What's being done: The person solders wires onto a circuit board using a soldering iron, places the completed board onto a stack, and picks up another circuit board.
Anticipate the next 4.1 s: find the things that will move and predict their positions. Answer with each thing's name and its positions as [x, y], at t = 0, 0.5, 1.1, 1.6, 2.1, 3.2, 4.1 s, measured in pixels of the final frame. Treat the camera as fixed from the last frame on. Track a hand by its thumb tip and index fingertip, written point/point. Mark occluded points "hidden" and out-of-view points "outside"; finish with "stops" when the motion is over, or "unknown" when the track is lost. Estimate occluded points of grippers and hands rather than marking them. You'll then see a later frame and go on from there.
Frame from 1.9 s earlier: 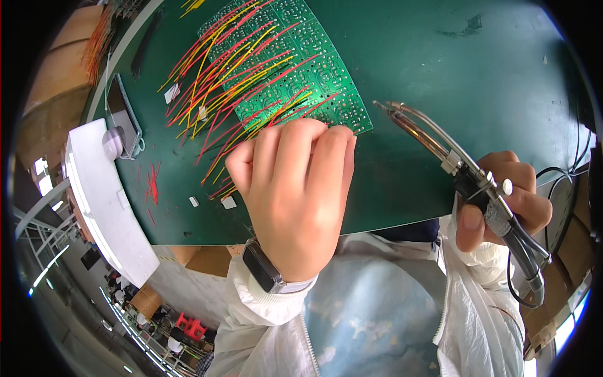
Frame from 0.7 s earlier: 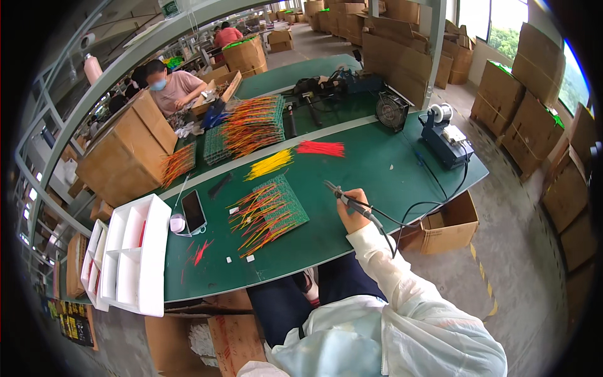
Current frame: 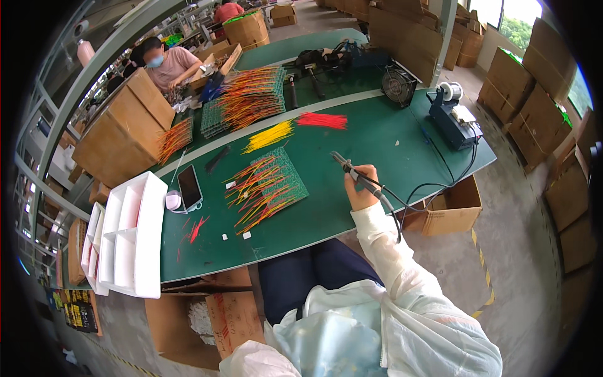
soldering iron with solder feed tube: [360, 178] [362, 186] [359, 187] [359, 186] [364, 183] [337, 132] [329, 153]
thin black wire: hidden hidden hidden hidden [223, 142] [264, 158] [279, 168]
left hand: outside [277, 217]/[270, 204] [284, 157]/[279, 154] [225, 162]/[222, 159] [223, 144]/[222, 145] [269, 155]/[265, 153] [282, 171]/[281, 166]
right hand: [347, 174]/[355, 170] [353, 189]/[365, 179] [351, 193]/[364, 181] [351, 191]/[363, 181] [355, 187]/[368, 179] [327, 140]/[333, 130] [331, 154]/[337, 140]

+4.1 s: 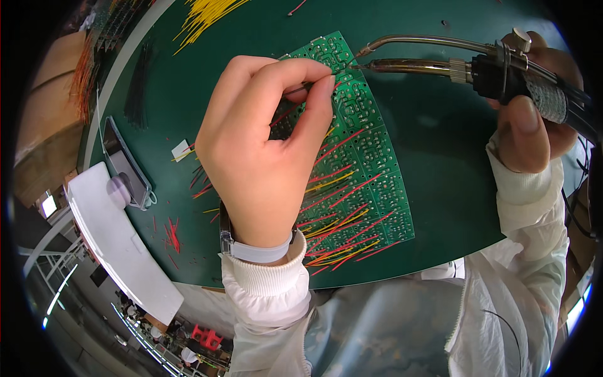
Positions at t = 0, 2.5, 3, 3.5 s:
soldering iron with solder feed tube: [495, 77] hidden [490, 80] [518, 105]
left hand: [314, 84]/[309, 72] [315, 83]/[309, 71] [153, 68]/[146, 61] [180, 94]/[169, 71]

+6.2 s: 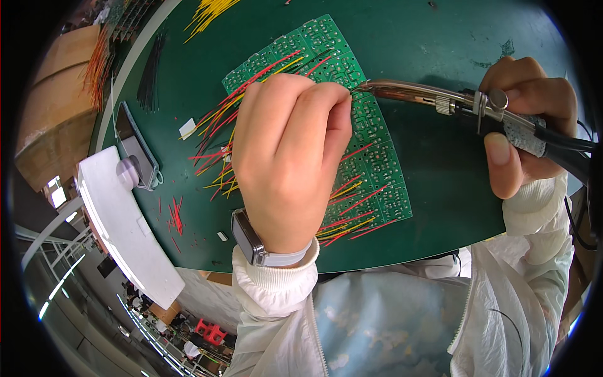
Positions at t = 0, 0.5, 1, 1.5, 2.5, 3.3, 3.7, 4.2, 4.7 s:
soldering iron with solder feed tube: [481, 109] [483, 111] [493, 110] [503, 118] [494, 114] [505, 165] [498, 169] [494, 167] [490, 176]
thin black wire: hidden hidden hidden hidden [111, 90] [364, 135] stops
right hand: [484, 147]/[513, 99] [487, 146]/[516, 100] [497, 146]/[527, 102] [497, 146]/[532, 100] [489, 143]/[525, 100] [492, 191]/[529, 150] [488, 196]/[526, 155] [484, 193]/[521, 154] [477, 206]/[517, 165]

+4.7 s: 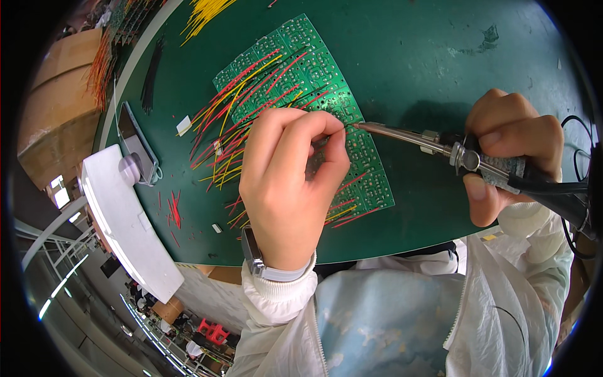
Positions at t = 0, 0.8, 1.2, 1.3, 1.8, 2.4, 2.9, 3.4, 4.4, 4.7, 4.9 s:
soldering iron with solder feed tube: [468, 158] [483, 158] [489, 133] [482, 132] [485, 134] [494, 183] [489, 185] [482, 184] [479, 192] [476, 195] [474, 197]
thin black wire: [345, 126] [345, 124] [308, 138] stops
thin black wire: hidden hidden hidden hidden [142, 63] [349, 166] [359, 169] stops
left hand: [328, 139]/[329, 128] [322, 136]/[325, 127] [155, 78]/[149, 69] [154, 61]/[148, 54] [143, 69]/[141, 67] [331, 174]/[334, 164] [338, 173]/[344, 166] unknown
right hand: [457, 191]/[497, 144] [470, 189]/[511, 147] [477, 163]/[517, 125] [472, 157]/[511, 117] [475, 162]/[514, 123] [484, 218]/[516, 170] [477, 221]/[512, 173] [469, 220]/[507, 171] [467, 219]/[503, 181] [461, 227]/[502, 185] [460, 233]/[500, 186]

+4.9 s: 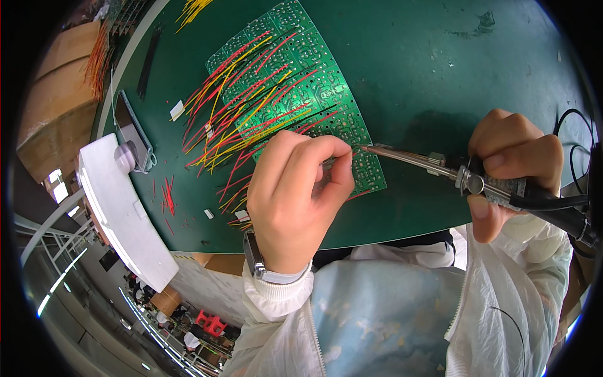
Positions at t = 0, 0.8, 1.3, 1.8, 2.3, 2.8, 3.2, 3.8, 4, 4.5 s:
soldering iron with solder feed tube: [472, 180] [474, 181] [494, 174] [464, 119] [466, 123] [471, 119] [487, 140] [485, 182] [480, 183] [478, 180]
green circuit board with red and yellow wires: [301, 98] [301, 98] [301, 98] [293, 103] [290, 93] stops
thin black wire: [352, 150] [354, 150] [355, 148] [334, 148] [307, 149] stops
thin black wire: hidden hidden hidden hidden hidden [158, 41] [311, 161] [358, 167] stops
left hand: [332, 155]/[338, 149] [331, 159]/[337, 150] [333, 156]/[338, 149] [357, 201]/[335, 159] [226, 97]/[193, 69] [154, 46]/[151, 47] [278, 157]/[268, 146] [336, 181]/[342, 167] stops
right hand: [457, 219]/[499, 169] [456, 227]/[500, 168] [473, 216]/[519, 164] [457, 145]/[493, 118] [454, 145]/[493, 122] [457, 140]/[499, 109] [466, 162]/[509, 134] [481, 211]/[517, 166] [475, 212]/[511, 168] [475, 205]/[512, 161]

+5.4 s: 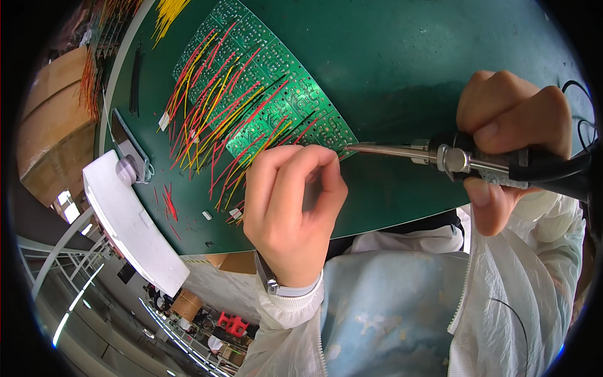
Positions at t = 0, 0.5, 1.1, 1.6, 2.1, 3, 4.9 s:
soldering iron with solder feed tube: [459, 158] [463, 164] [458, 164] [459, 163] [459, 170] [460, 174] [455, 126]
right hand: [462, 197]/[499, 133] [464, 198]/[501, 139] [460, 204]/[498, 142] [459, 203]/[497, 139] [417, 215]/[459, 141] [457, 218]/[497, 161] [421, 157]/[462, 96]

